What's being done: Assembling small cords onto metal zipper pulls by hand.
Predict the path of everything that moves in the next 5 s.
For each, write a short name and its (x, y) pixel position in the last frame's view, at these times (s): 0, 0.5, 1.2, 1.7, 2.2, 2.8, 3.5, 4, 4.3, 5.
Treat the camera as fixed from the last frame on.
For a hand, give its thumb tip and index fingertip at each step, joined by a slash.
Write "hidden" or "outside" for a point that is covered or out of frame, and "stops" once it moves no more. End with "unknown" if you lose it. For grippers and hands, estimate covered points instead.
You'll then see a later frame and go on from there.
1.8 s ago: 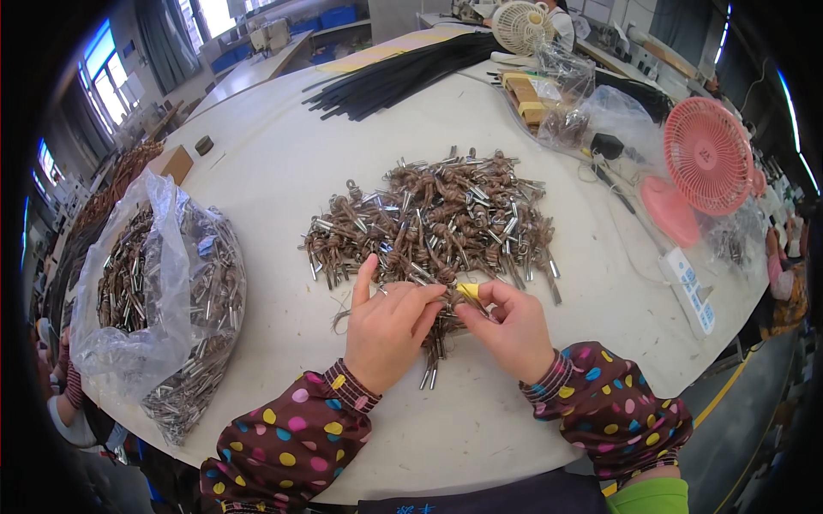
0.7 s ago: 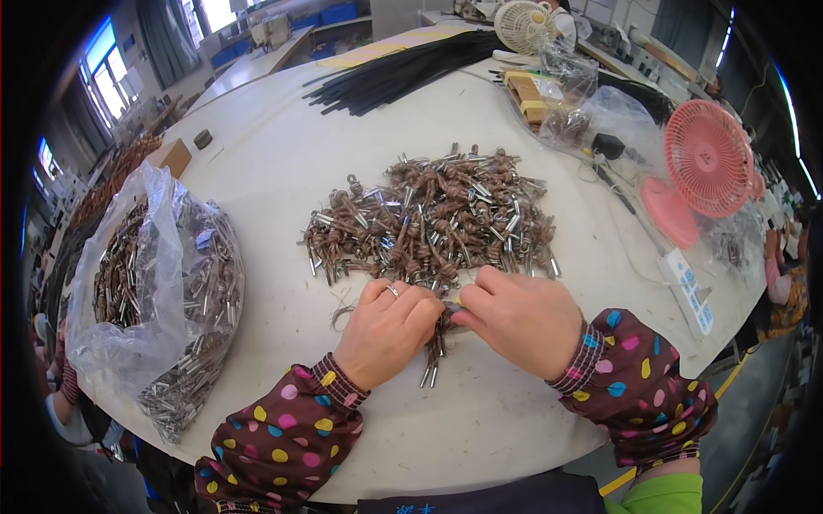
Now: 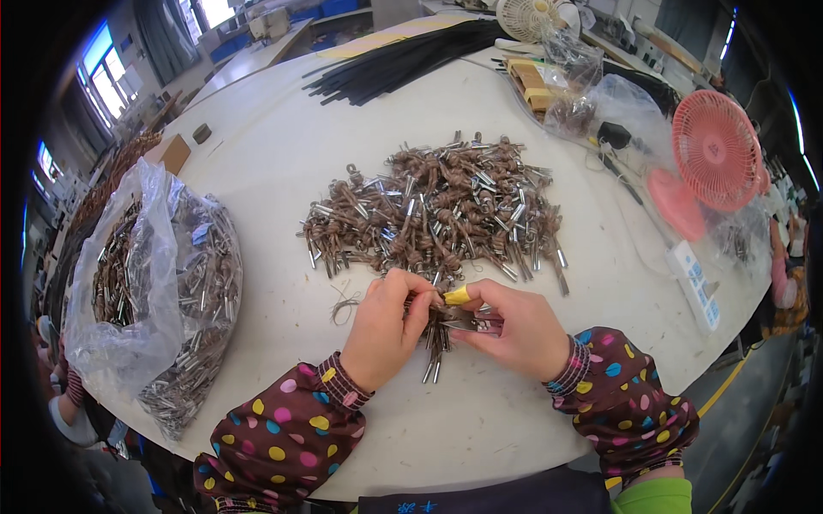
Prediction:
small metal thread snips: (473, 323) (490, 350) (481, 336) (479, 334) (482, 331) (468, 347) (470, 335) (490, 334) (481, 333) (494, 319)
brown knotted cord zipper pull: (441, 306) (457, 420) stops
brown knotted cord zipper pull: hidden hidden (439, 397) (443, 342) (446, 336) (431, 337) (438, 334) (456, 336) (453, 334) (464, 324)
left hand: (421, 302)/(422, 294) (430, 329)/(431, 309) (430, 407)/(447, 374) (442, 360)/(439, 303) (438, 357)/(444, 317) (432, 359)/(425, 309) (422, 355)/(410, 310) (443, 347)/(457, 318) (438, 335)/(442, 322) (430, 349)/(433, 338)
right hand: (455, 336)/(463, 303) (473, 365)/(478, 340) (478, 340)/(473, 306) (461, 352)/(467, 334) (466, 342)/(467, 325) (455, 353)/(452, 320) (451, 347)/(458, 307) (472, 348)/(475, 305) (472, 345)/(475, 302) (474, 325)/(477, 322)

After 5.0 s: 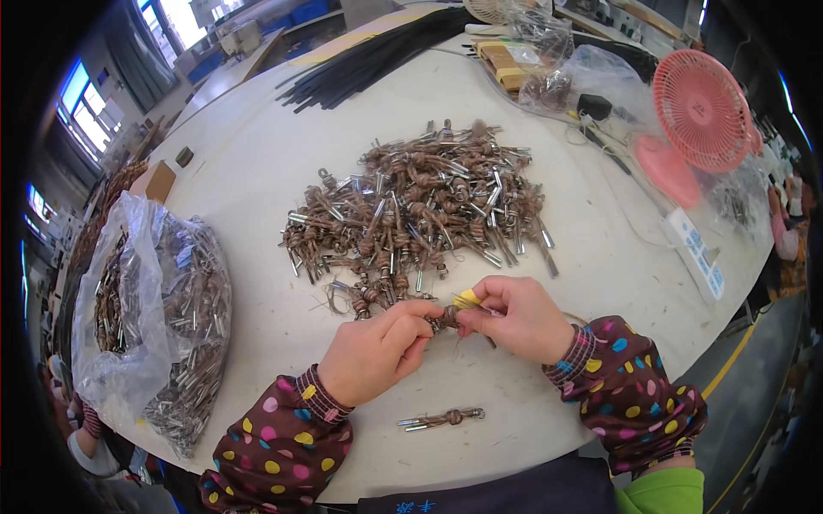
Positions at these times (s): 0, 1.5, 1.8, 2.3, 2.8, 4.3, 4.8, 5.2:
small metal thread snips: (482, 310) (480, 304) (478, 307) (473, 311) (485, 290) (487, 299) (475, 287) (476, 303)
brown knotted cord zipper pull: (451, 317) (437, 309) (444, 307) (442, 308) (442, 300) (442, 305) stops
left hand: (419, 346)/(420, 335) (439, 336)/(432, 304) (427, 326)/(435, 293) (423, 317)/(429, 303) (424, 327)/(422, 309) (391, 296)/(382, 291) (424, 312)/(425, 294) (418, 327)/(436, 300)
right hand: (461, 317)/(466, 313) (460, 313)/(475, 303) (458, 316)/(477, 309) (470, 321)/(473, 301) (463, 308)/(471, 289) (456, 306)/(463, 313) (453, 296)/(453, 318) (454, 312)/(461, 322)

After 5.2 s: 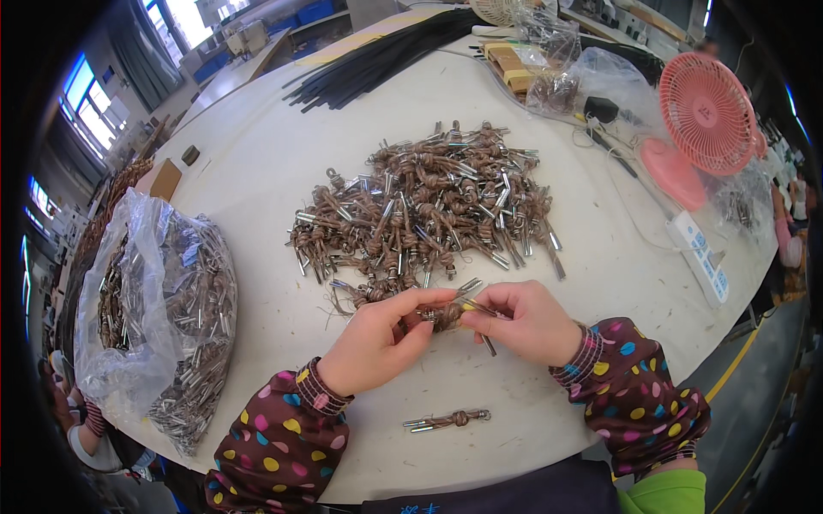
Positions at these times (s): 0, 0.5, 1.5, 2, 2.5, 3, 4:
small metal thread snips: (485, 308) (489, 296) (496, 277) (489, 281) (501, 273) (493, 279) (482, 301)
brown knotted cord zipper pull: (450, 314) (452, 309) (457, 287) (454, 289) (463, 277) (457, 284) (450, 288)
left hand: (427, 332)/(445, 305) (419, 315)/(424, 303) (427, 302)/(423, 287) (442, 306)/(434, 286) (425, 306)/(417, 300) (453, 297)/(434, 273) (427, 289)/(435, 281)
right hand: (463, 317)/(470, 327) (469, 306)/(476, 324) (474, 280)/(470, 301) (469, 287)/(467, 299) (480, 272)/(481, 298) (475, 283)/(473, 303) (468, 308)/(475, 293)

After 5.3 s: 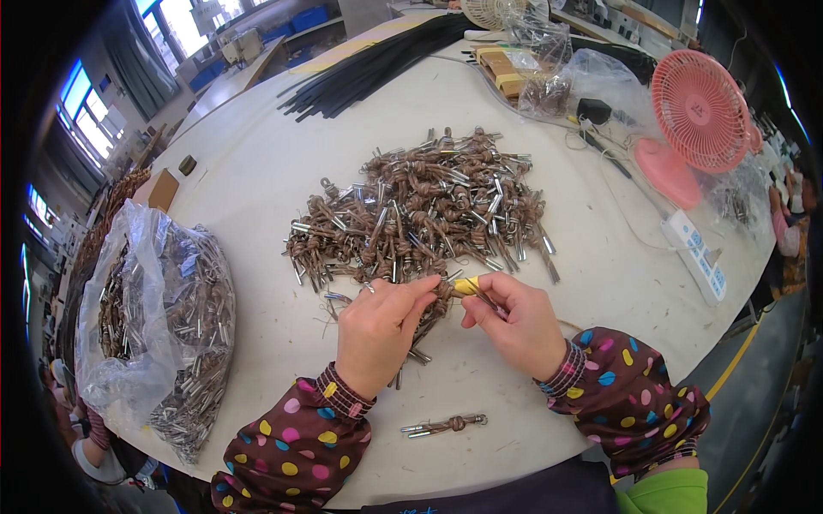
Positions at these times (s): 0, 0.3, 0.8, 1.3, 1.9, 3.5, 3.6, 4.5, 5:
small metal thread snips: (486, 298) (490, 297) (471, 303) (445, 301) (469, 304) (495, 281) (493, 283) (479, 281) (452, 282)
brown knotted cord zipper pull: (444, 290) (440, 291) (434, 300) (434, 309) (428, 298) (442, 283) (438, 283) (434, 286) (430, 289)
left hand: (426, 299)/(431, 280) (417, 296)/(419, 292) (414, 297)/(416, 287) (420, 310)/(425, 296) (411, 290)/(402, 282) (423, 293)/(409, 262) (424, 293)/(405, 258) (417, 294)/(413, 281) (416, 295)/(413, 284)
right hand: (464, 303)/(466, 296) (464, 302)/(461, 296) (473, 290)/(488, 272) (461, 305)/(468, 295) (451, 322)/(458, 294) (464, 291)/(467, 290) (464, 288)/(465, 289) (461, 293)/(464, 306) (446, 300)/(469, 274)

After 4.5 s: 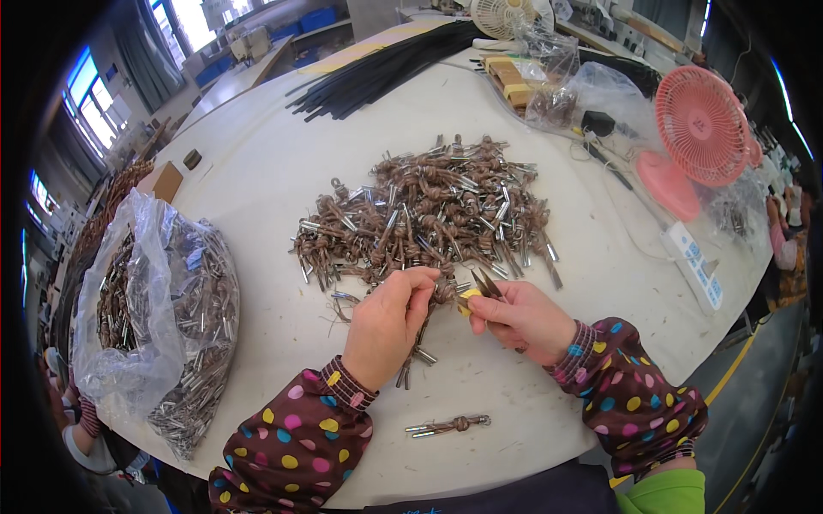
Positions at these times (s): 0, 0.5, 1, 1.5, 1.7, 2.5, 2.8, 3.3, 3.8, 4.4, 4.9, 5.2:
small metal thread snips: (489, 287) (464, 286) (476, 285) (486, 284) (480, 288) (491, 288) (497, 279) (485, 297) (485, 291) (471, 292) (458, 293) (472, 292)
brown knotted cord zipper pull: (445, 290) (441, 293) (441, 288) (441, 284) (447, 284) (456, 296) (460, 293) (449, 299) (443, 301) (436, 310) (434, 303) (441, 297)
left hand: (427, 298)/(425, 284) (427, 299)/(426, 287) (429, 305)/(431, 291) (417, 280)/(413, 264) (429, 284)/(426, 273) (424, 305)/(422, 303) (437, 303)/(434, 277) (430, 307)/(434, 303) (431, 307)/(425, 297) (431, 305)/(420, 302) (426, 298)/(418, 291) (427, 293)/(427, 269)
right hand: (471, 298)/(473, 311) (458, 304)/(481, 279) (473, 301)/(472, 298) (456, 309)/(457, 292) (452, 306)/(459, 281) (477, 299)/(477, 282) (477, 293)/(477, 286) (460, 307)/(466, 296) (469, 301)/(485, 277) (457, 305)/(466, 298) (459, 313)/(461, 281) (459, 306)/(464, 285)

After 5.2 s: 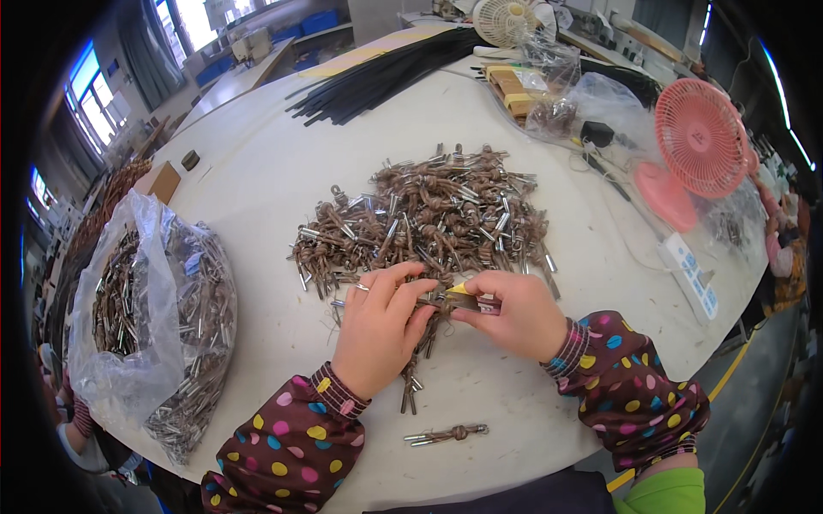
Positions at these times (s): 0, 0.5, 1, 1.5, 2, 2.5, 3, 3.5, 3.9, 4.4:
small metal thread snips: (471, 303) (477, 291) (477, 293) (473, 291) (472, 295) (479, 301) (449, 303) (466, 308) (489, 320) (480, 306)
brown knotted cord zipper pull: (440, 308) (443, 310) (445, 309) (444, 309) (443, 307) (442, 312) (438, 311) (436, 317) (456, 320) (457, 419)
brown knotted cord zipper pull: hidden hidden hidden hidden hidden hidden hidden hidden (410, 301) (436, 312)
left hand: (426, 304)/(427, 281) (426, 321)/(433, 302) (424, 310)/(433, 293) (425, 313)/(434, 299) (420, 312)/(429, 299) (425, 318)/(426, 308) (427, 319)/(425, 310) (423, 315)/(425, 303) (398, 290)/(395, 282) (434, 330)/(425, 287)
right hand: (458, 317)/(463, 296) (458, 308)/(461, 324) (460, 301)/(468, 327) (458, 304)/(464, 327) (453, 304)/(457, 321) (460, 300)/(470, 291) (456, 319)/(475, 306) (457, 324)/(475, 304) (473, 338)/(478, 317) (460, 323)/(464, 308)

